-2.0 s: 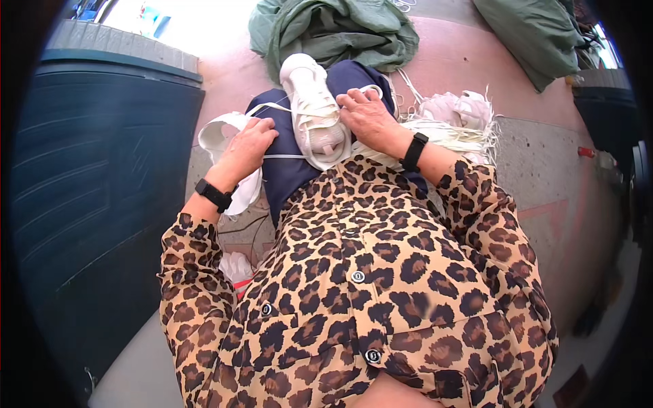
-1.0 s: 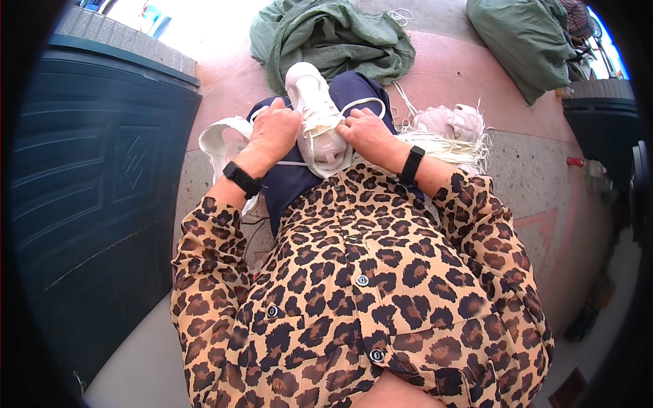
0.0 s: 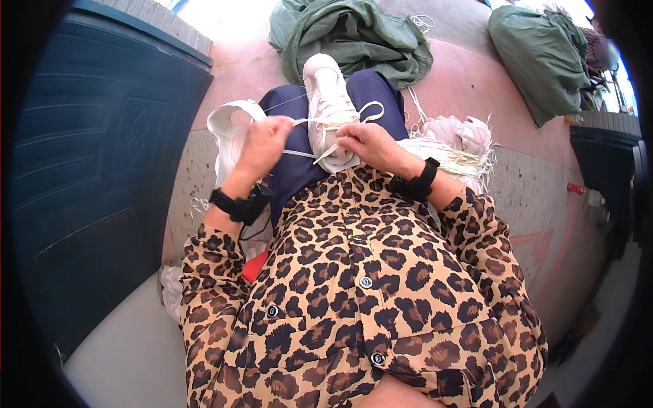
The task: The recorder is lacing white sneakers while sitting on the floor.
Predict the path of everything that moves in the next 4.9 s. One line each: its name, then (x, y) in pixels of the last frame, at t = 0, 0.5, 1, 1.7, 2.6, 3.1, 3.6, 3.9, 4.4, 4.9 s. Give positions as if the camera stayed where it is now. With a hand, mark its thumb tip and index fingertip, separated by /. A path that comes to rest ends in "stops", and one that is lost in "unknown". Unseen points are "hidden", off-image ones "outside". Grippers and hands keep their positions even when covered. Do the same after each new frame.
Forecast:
white sneaker upper: (231, 133) (231, 133) (231, 133) (239, 151) (177, 203) (164, 223) (204, 181) (324, 148) (354, 128) (346, 107)
flat white shoelace: (321, 122) (318, 122) (323, 119) (335, 127) (319, 135) (291, 150) stops
left hand: (288, 122)/(291, 123) (307, 138)/(305, 142) (313, 138)/(312, 142) (224, 186)/(224, 184) (190, 146)/(193, 141) (232, 134)/(222, 123) (245, 152)/(245, 148) (289, 143)/(283, 123) (332, 174)/(337, 156) (322, 158)/(320, 136)
right hand: (341, 145)/(340, 138) (329, 143)/(324, 141) (327, 142)/(327, 141) (380, 158)/(384, 156) (375, 124)/(364, 116) (259, 186)/(263, 166) (289, 142)/(286, 136) (372, 102)/(353, 100) (381, 94)/(362, 99) (358, 123)/(343, 130)

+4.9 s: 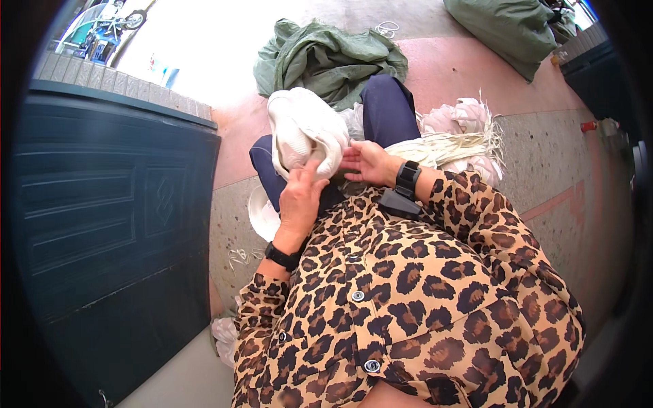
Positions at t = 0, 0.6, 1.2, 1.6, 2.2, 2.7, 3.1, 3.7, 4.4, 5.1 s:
white sneaker upper: (307, 131) (302, 128) (293, 131) (197, 124) (225, 120) (211, 119) (257, 129) (321, 133) (319, 130) (321, 143)
left hand: (322, 182)/(314, 163) (304, 175)/(295, 152) (296, 178)/(286, 158) (209, 156)/(195, 138) (228, 141)/(220, 129) (218, 137)/(208, 129) (268, 174)/(251, 150) (348, 188)/(334, 161) (342, 165)/(339, 155) (310, 168)/(304, 165)
right hand: (349, 143)/(338, 153) (338, 127)/(337, 131) (314, 119)/(313, 122) (212, 81)/(214, 85) (233, 77)/(236, 83) (209, 91)/(209, 89) (286, 102)/(270, 95) (350, 142)/(354, 128) (353, 143)/(349, 133) (345, 159)/(341, 151)

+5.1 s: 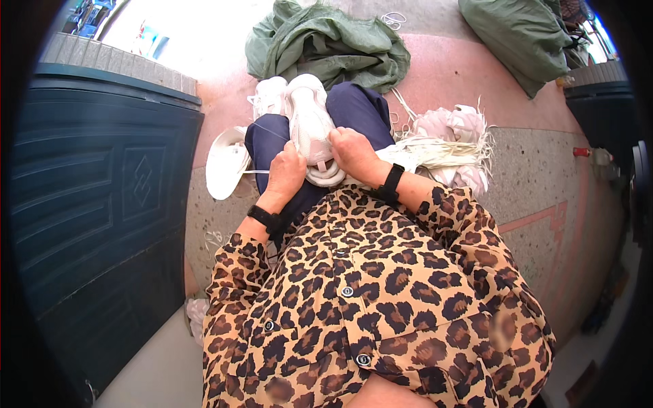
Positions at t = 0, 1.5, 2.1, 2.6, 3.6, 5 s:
flat white shoelace: hidden (352, 93) (304, 118) (304, 118) (301, 120) (298, 121)
left hand: (299, 152)/(293, 148) (292, 126)/(298, 134) (293, 120)/(289, 118) (300, 119)/(294, 119) (297, 122)/(291, 121) (292, 125)/(288, 117)
right hand: (335, 147)/(332, 138) (394, 78)/(394, 78) (315, 116)/(316, 119) (313, 117)/(314, 116) (312, 114)/(306, 113) (305, 116)/(301, 110)

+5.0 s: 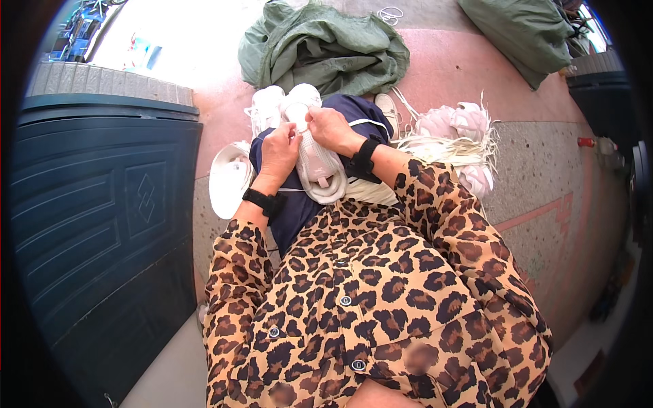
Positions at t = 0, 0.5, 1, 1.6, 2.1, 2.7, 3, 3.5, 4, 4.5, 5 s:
left hand: (298, 135)/(293, 127) (203, 136)/(204, 133) (84, 222)/(87, 222) (289, 149)/(290, 150) (293, 140)/(290, 142) (293, 151)/(285, 146) (290, 151)/(288, 146) (290, 150)/(290, 143) (292, 151)/(293, 142) stops
right hand: (310, 125)/(305, 119) (354, 130)/(354, 121) (575, 71)/(573, 61) (328, 121)/(322, 117) unknown

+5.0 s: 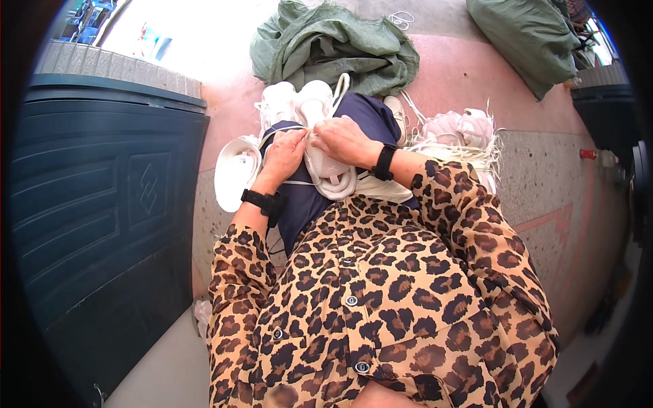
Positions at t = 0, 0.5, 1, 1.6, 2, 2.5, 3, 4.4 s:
flat white shoelace: (311, 130) (325, 135) (323, 126) (334, 100) (347, 75) (349, 58) (339, 57) (312, 124)
left hand: (305, 140)/(305, 133) (321, 142)/(320, 135) (330, 129)/(329, 130) (295, 119)/(299, 120) (304, 112)/(301, 105) (329, 109)/(328, 106) (308, 108)/(309, 101) (292, 146)/(297, 145)
right hand: (319, 140)/(322, 138) (335, 144)/(341, 142) (329, 122)/(320, 123) (396, 19)/(376, 28) (491, 4)/(474, 8) outside/(530, 2) outside (336, 129)/(336, 131)

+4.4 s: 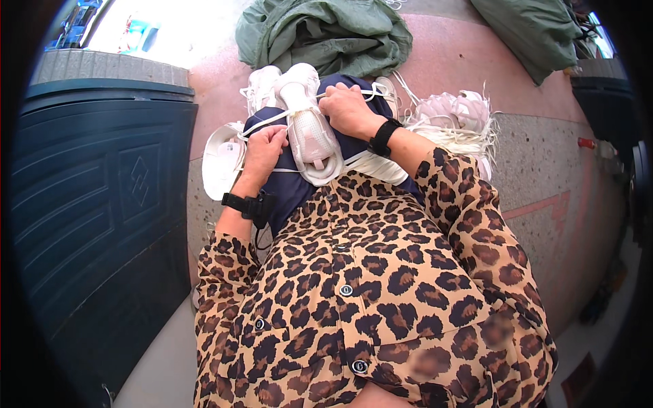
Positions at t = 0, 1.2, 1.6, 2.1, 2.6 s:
flat white shoelace: (303, 108) (305, 110) (317, 103) (316, 70) (304, 107)
left hand: (284, 131)/(289, 130) (297, 134)/(293, 132) (311, 100)/(302, 102) (311, 101)/(309, 91) (293, 112)/(293, 94)
right hand: (328, 113)/(329, 114) (334, 115)/(336, 116) (327, 116)/(329, 116) outside (309, 103)/(310, 106)

